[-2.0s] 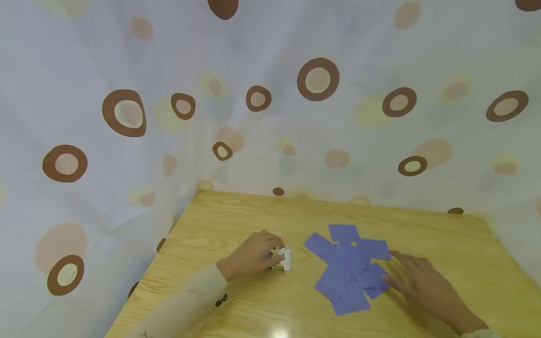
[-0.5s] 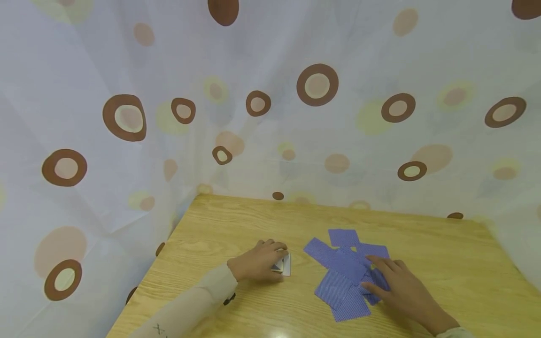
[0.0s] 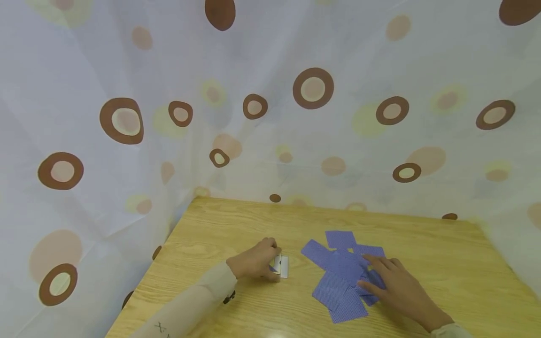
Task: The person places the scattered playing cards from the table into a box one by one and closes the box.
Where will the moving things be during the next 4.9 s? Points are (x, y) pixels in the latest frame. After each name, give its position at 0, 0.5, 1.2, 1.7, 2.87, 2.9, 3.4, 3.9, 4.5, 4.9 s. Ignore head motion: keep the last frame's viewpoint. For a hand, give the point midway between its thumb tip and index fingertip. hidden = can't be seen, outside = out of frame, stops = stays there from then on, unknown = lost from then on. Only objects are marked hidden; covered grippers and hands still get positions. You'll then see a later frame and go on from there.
blue-backed playing card: (347, 267) (347, 267) (347, 265) (345, 266) (348, 266) (348, 266) (346, 265) (341, 264) (331, 262) (325, 263)
right hand: (362, 265) (363, 258) (354, 270) (354, 271) (359, 267) (360, 267) (358, 265) (351, 263) (343, 261) (337, 261)

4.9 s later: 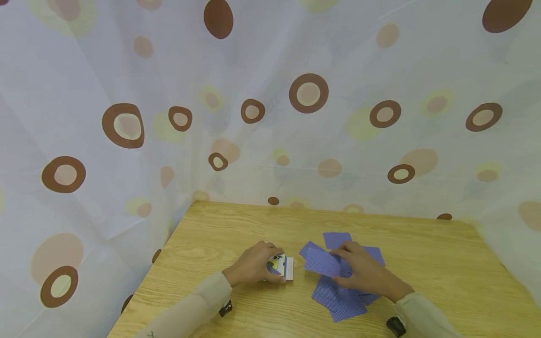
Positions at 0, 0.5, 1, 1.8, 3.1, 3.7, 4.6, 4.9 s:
blue-backed playing card: (323, 263) (315, 263) (309, 268) (304, 270) (295, 269) (293, 268) hidden hidden
right hand: (334, 261) (327, 261) (321, 264) (317, 265) (302, 264) (299, 266) (327, 255) (350, 257)

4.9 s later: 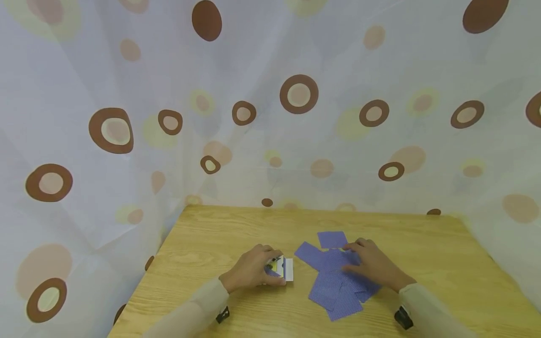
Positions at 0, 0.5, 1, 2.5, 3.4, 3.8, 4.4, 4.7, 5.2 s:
blue-backed playing card: (356, 254) (356, 254) (362, 254) (367, 258) (369, 258) (370, 257) (367, 257) (362, 259) (354, 260)
right hand: (344, 255) (360, 253) (367, 254) (371, 255) (372, 254) (374, 256) (370, 257) (365, 258) (358, 258)

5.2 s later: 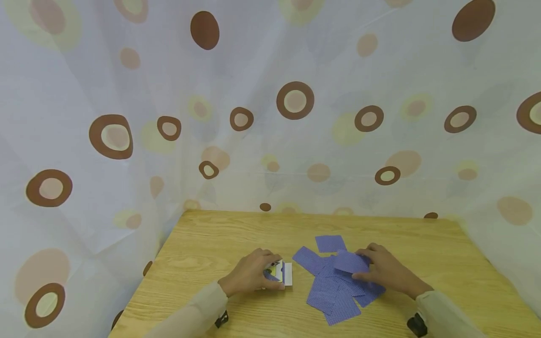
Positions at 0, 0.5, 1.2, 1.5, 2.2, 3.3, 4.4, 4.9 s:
blue-backed playing card: (351, 263) (345, 264) (338, 264) (334, 265) (326, 264) (314, 265) (301, 272) (297, 273)
right hand: (356, 262) (350, 262) (343, 262) (340, 262) (332, 262) (319, 262) (306, 268) (300, 269)

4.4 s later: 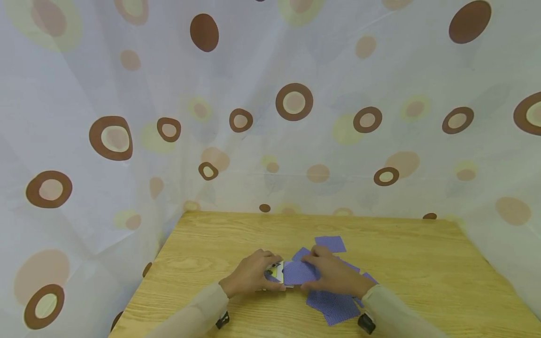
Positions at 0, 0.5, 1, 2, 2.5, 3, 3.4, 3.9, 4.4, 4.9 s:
right hand: (305, 269) (299, 269) (293, 271) (293, 270) (297, 266) (317, 259) (323, 258) (319, 262) (321, 259) (322, 252)

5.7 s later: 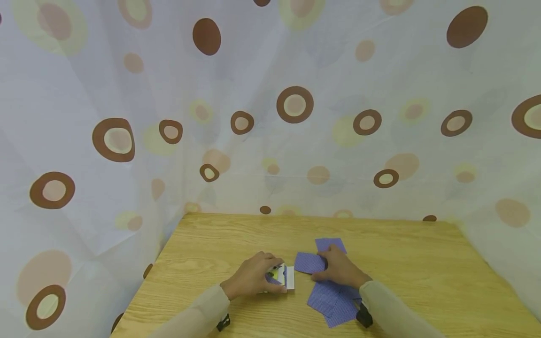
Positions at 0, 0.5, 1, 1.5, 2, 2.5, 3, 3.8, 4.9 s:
blue-backed playing card: (310, 264) (315, 262) (318, 261) (320, 262) (318, 264) (316, 266) (313, 268) (308, 269) (300, 275)
right hand: (319, 262) (321, 258) (326, 259) (327, 259) (326, 261) (324, 263) (321, 263) (315, 265) (306, 271)

